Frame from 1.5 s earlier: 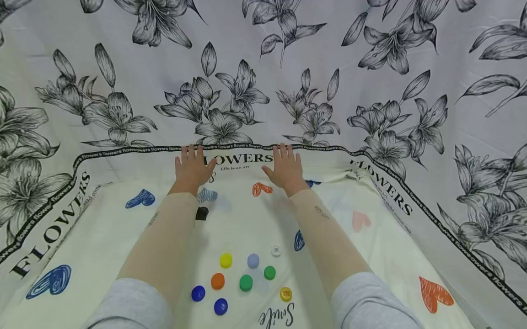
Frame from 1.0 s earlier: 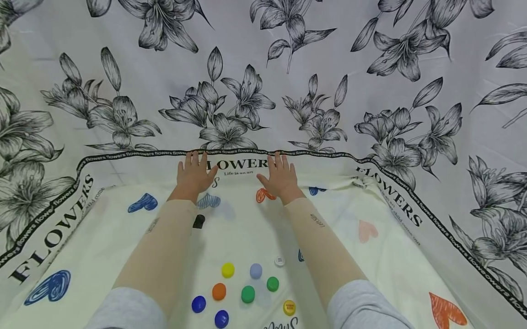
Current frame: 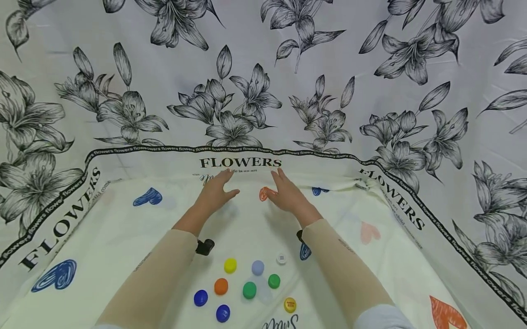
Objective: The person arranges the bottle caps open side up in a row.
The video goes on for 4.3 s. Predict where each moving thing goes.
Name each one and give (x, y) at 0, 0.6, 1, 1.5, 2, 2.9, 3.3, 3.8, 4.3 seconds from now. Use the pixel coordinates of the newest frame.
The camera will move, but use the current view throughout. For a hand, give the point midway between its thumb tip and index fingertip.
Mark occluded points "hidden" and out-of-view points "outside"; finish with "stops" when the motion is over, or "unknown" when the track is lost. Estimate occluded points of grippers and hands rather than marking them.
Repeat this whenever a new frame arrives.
light blue bottle cap: (258, 268) (258, 268) (258, 268) (258, 268) (258, 268) (256, 265) (256, 254) (257, 237) (256, 234)
left hand: (229, 180) (244, 204) (245, 229) (248, 257) (248, 267) (246, 267) (247, 257) (249, 241) (248, 238)
right hand: (263, 182) (265, 207) (261, 228) (257, 258) (256, 272) (253, 268) (252, 254) (253, 238) (255, 235)

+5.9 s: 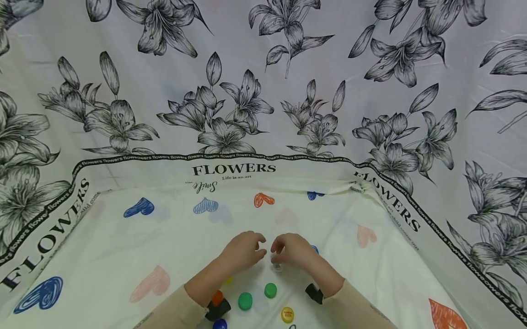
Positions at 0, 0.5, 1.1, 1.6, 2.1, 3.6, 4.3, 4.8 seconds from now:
white bottle cap: (278, 267) (279, 268) (276, 262) (270, 253) (267, 243) (264, 239) stops
left hand: (259, 251) (269, 275) (267, 269) (262, 252) (259, 248) (265, 276) (262, 293) (260, 288)
right hand: (267, 259) (276, 273) (271, 268) (265, 252) (264, 243) (266, 280) (267, 297) (268, 290)

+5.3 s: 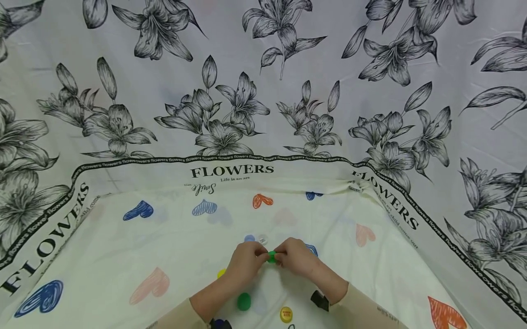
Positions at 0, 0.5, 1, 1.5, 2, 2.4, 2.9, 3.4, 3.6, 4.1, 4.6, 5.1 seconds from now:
small green bottle cap: (272, 257) (275, 245) (275, 239) stops
larger green bottle cap: (244, 302) (244, 302) (244, 302) (244, 302) (244, 302) (244, 302) (243, 297) (240, 272) (240, 260) (237, 247) (235, 244) (235, 242)
left hand: (264, 259) (265, 247) (270, 252) (269, 256) (246, 271) (235, 304) (238, 303) (234, 280) (234, 265) (229, 251) (223, 248) (223, 248)
right hand: (268, 261) (273, 246) (272, 241) (272, 240) (255, 262) (243, 299) (239, 302) (236, 280) (236, 267) (235, 251) (230, 250) (229, 250)

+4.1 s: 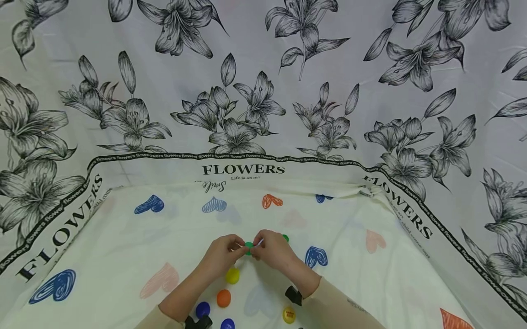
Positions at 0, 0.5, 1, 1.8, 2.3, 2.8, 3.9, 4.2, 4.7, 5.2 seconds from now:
plain yellow bottle cap: (233, 275) (233, 275) (233, 275) (233, 275) (233, 274) (233, 259) (233, 245) stops
left hand: (241, 251) (234, 247) (234, 247) (225, 277) (224, 280) (226, 263) (221, 248) (221, 246) stops
right hand: (246, 251) (241, 250) (240, 249) (231, 280) (229, 281) (227, 264) (230, 244) stops

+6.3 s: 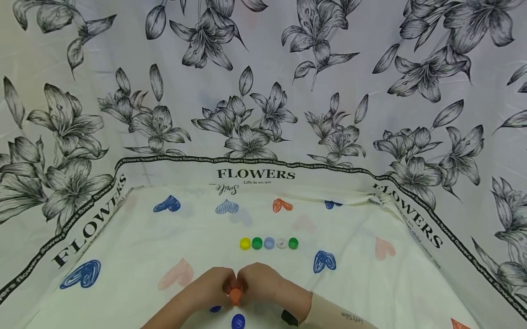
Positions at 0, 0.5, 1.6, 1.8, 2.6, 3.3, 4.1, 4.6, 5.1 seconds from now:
orange bottle cap: (236, 295) (237, 291) (244, 260) (243, 258) stops
dark blue bottle cap: (238, 322) (238, 322) (238, 322) (238, 322) (238, 322) (239, 321) (258, 259) stops
left hand: (226, 300) (228, 296) (233, 262) (233, 261) (227, 313) (236, 326) (248, 261) (253, 266) (256, 273)
right hand: (233, 298) (233, 296) (241, 261) (241, 259) (241, 307) (238, 327) (255, 263) (259, 260) (271, 268)

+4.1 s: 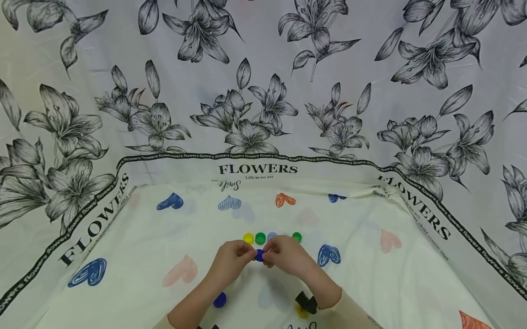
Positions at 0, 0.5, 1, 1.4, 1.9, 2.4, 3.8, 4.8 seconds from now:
golden printed bottle cap: (302, 311) (302, 311) (302, 311) (302, 311) (295, 297) (275, 260) (271, 254) hidden
dark blue bottle cap: (220, 300) (220, 300) (220, 300) (220, 300) (220, 300) (220, 300) (220, 300) (281, 256)
left hand: (250, 258) (255, 262) (259, 269) (286, 307) (288, 300) (268, 262) (209, 300) (271, 259)
right hand: (257, 259) (262, 256) (274, 263) (296, 310) (290, 304) (271, 259) (219, 300) (273, 261)

